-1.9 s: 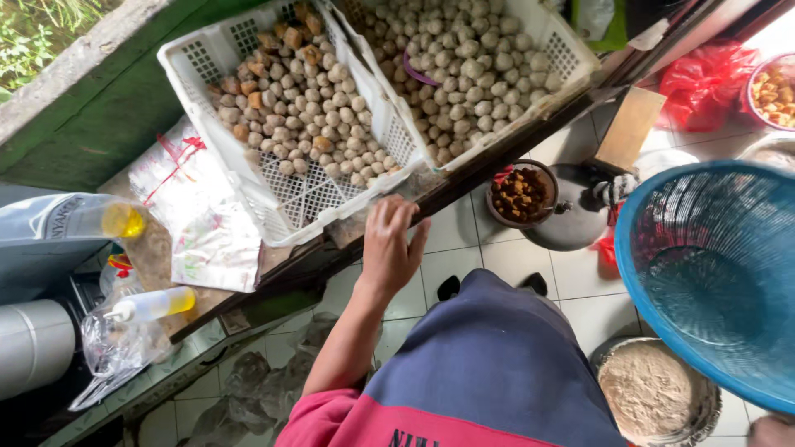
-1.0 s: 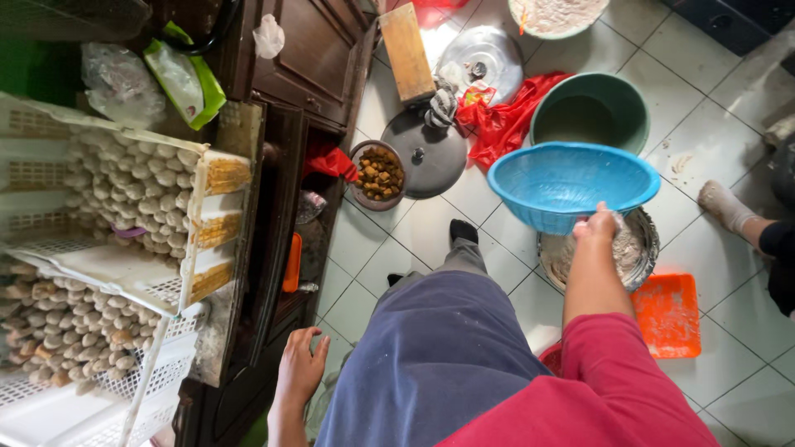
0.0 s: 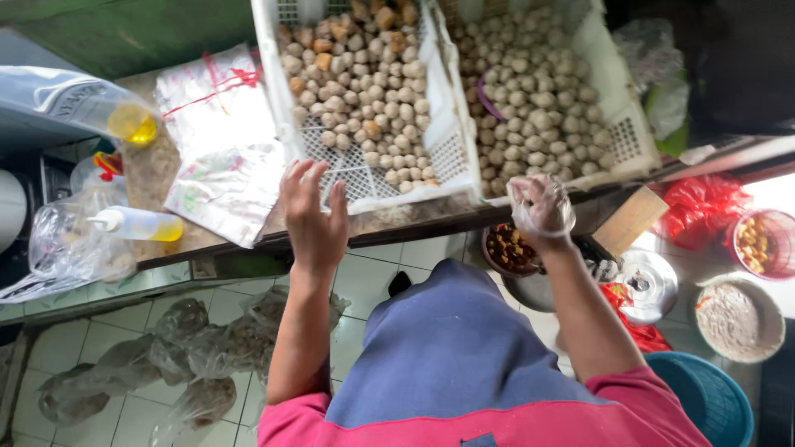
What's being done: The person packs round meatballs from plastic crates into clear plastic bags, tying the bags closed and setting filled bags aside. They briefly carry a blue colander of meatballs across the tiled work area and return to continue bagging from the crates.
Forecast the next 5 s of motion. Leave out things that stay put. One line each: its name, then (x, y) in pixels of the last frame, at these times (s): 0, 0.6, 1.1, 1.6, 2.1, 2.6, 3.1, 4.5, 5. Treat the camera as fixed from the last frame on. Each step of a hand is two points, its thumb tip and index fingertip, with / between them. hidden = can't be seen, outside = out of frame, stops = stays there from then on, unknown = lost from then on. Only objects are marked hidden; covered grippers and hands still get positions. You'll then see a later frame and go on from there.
small purple plastic bowl: (488, 102) (487, 89) (533, 89) (534, 150) (599, 222) (587, 388) (609, 417) (663, 411) (663, 411)
left hand: (342, 184)/(327, 166) (345, 167)/(332, 155) (341, 170)/(328, 162) (349, 174)/(335, 167) (352, 183)/(341, 173) (304, 187)/(297, 178) (298, 179)/(292, 173) (324, 187)/(314, 183) (358, 180)/(342, 174)
right hand: (511, 190)/(515, 186) (487, 114)/(495, 116) (561, 77)/(555, 83) (552, 186)/(546, 174) (588, 261)/(585, 248) (591, 394)/(595, 390) (621, 422)/(625, 424) (585, 408)/(588, 399) (575, 297)/(577, 305)

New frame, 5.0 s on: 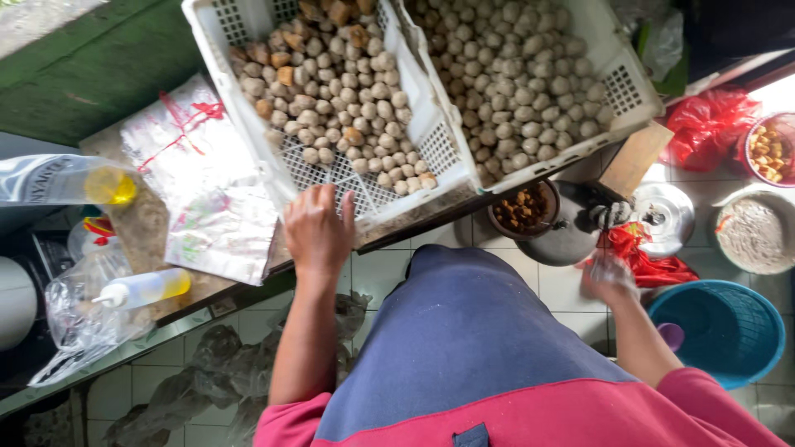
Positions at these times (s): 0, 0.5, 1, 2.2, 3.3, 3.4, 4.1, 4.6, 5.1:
left hand: (350, 194)/(332, 191) (350, 195)/(332, 192) (337, 200)/(323, 188) (342, 204)/(331, 197) (273, 222)/(260, 216) (275, 224)/(258, 216) (245, 211)/(227, 209) (258, 231)/(258, 227) (260, 217)/(259, 225)
right hand: (593, 254)/(596, 261) (528, 71)/(544, 50) (505, 36)/(512, 14) (334, 112)/(326, 102) (436, 161)/(434, 149) (431, 163)/(427, 151) (419, 169)/(414, 158) (421, 164)/(417, 153) (427, 160)/(424, 150)

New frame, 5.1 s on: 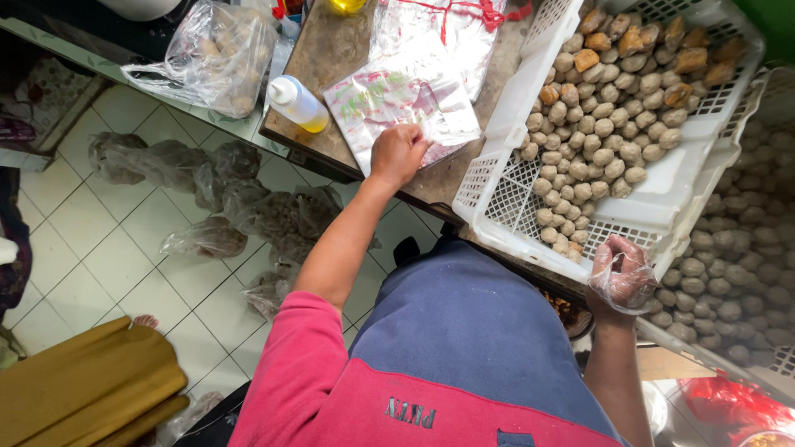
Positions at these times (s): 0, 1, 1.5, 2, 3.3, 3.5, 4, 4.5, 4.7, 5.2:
clear plastic bag with red print: (404, 112) (423, 140) (572, 194) (638, 386) (573, 321) (596, 299) (551, 330) (449, 292) (442, 263) (678, 190)
left hand: (426, 141)/(417, 145) (413, 150)/(413, 137) (402, 146)/(403, 138) (431, 178)/(448, 160) (525, 327)/(539, 291) (454, 284)/(493, 283) (479, 291)/(490, 292) (469, 313)/(476, 314) (511, 310)/(495, 313) (560, 179)/(550, 180)
right hand: (604, 246)/(613, 238) (433, 134)/(441, 135) (652, 193)/(661, 194) (762, 382)/(763, 380) (648, 340)/(638, 319) (738, 319)/(716, 304) (669, 350)/(660, 351) (517, 321)/(524, 298) (519, 304)/(515, 290) outside

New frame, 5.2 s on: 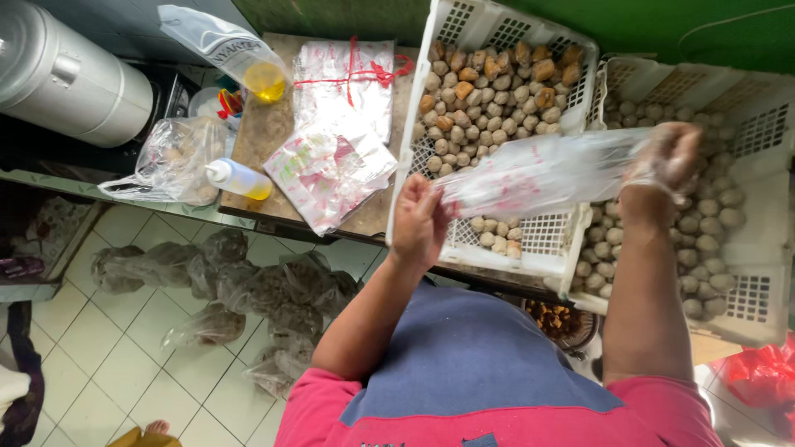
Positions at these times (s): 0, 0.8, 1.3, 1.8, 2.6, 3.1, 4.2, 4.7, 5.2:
clear plastic bag with red print: (547, 171) (474, 202) (468, 217) (466, 225) (463, 209) (469, 205) (466, 209) (478, 205) (477, 200)
left hand: (449, 186)/(441, 190) (436, 193)/(439, 167) (441, 194)/(445, 185) (445, 198)/(445, 187) (444, 206)/(433, 155) (441, 215)/(456, 171) (446, 202)/(440, 163) (431, 202)/(441, 168) (433, 202)/(444, 171)
right hand: (657, 127)/(645, 132) (505, 173)/(517, 152) (443, 257)/(435, 253) (456, 260)/(460, 218) (455, 237)/(468, 195) (480, 246)/(477, 225) (461, 251)/(451, 224) (532, 179)/(529, 173) (535, 175)/(535, 173)

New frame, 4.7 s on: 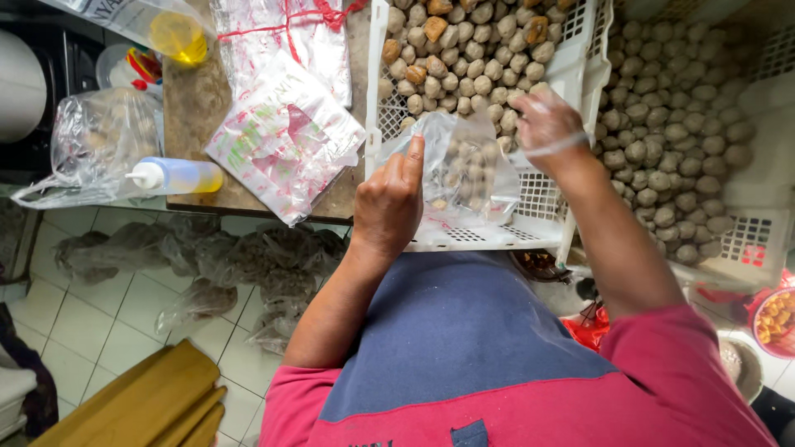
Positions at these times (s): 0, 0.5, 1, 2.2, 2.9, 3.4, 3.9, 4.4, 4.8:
clear plastic bag with red print: (462, 174) (460, 168) (455, 165) (466, 191) (465, 193) (451, 196) (466, 202) (466, 200) (465, 195)
left hand: (407, 175)/(415, 134) (410, 175)/(418, 136) (406, 174)/(412, 139) (419, 185)/(424, 158) (413, 191)/(409, 168) (421, 194)/(407, 174) (426, 206)/(419, 183) (429, 200)/(417, 175) (427, 192)/(413, 171)
right hand: (519, 124)/(516, 117) (522, 120)/(523, 117) (493, 94)/(491, 91) (529, 192)/(524, 190) (505, 125)/(496, 116) (455, 205)/(435, 190) (533, 44)/(532, 24) outside (534, 67)/(537, 55)

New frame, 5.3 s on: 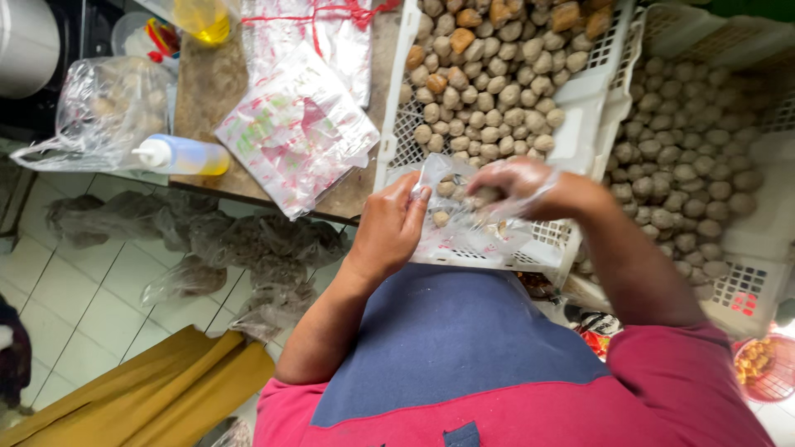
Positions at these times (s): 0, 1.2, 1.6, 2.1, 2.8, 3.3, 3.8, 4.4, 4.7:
left hand: (426, 190)/(426, 174) (427, 197)/(430, 178) (427, 199)/(429, 182) (427, 198)/(430, 181) (430, 204)/(433, 184) (427, 202)/(432, 182) (423, 208)/(423, 189) stops
right hand: (488, 207)/(475, 189) (526, 187)/(524, 189) (545, 151)/(538, 148) (512, 144)/(509, 133) (477, 234)/(470, 210) (515, 129)/(508, 121) (504, 139)/(504, 126) stops

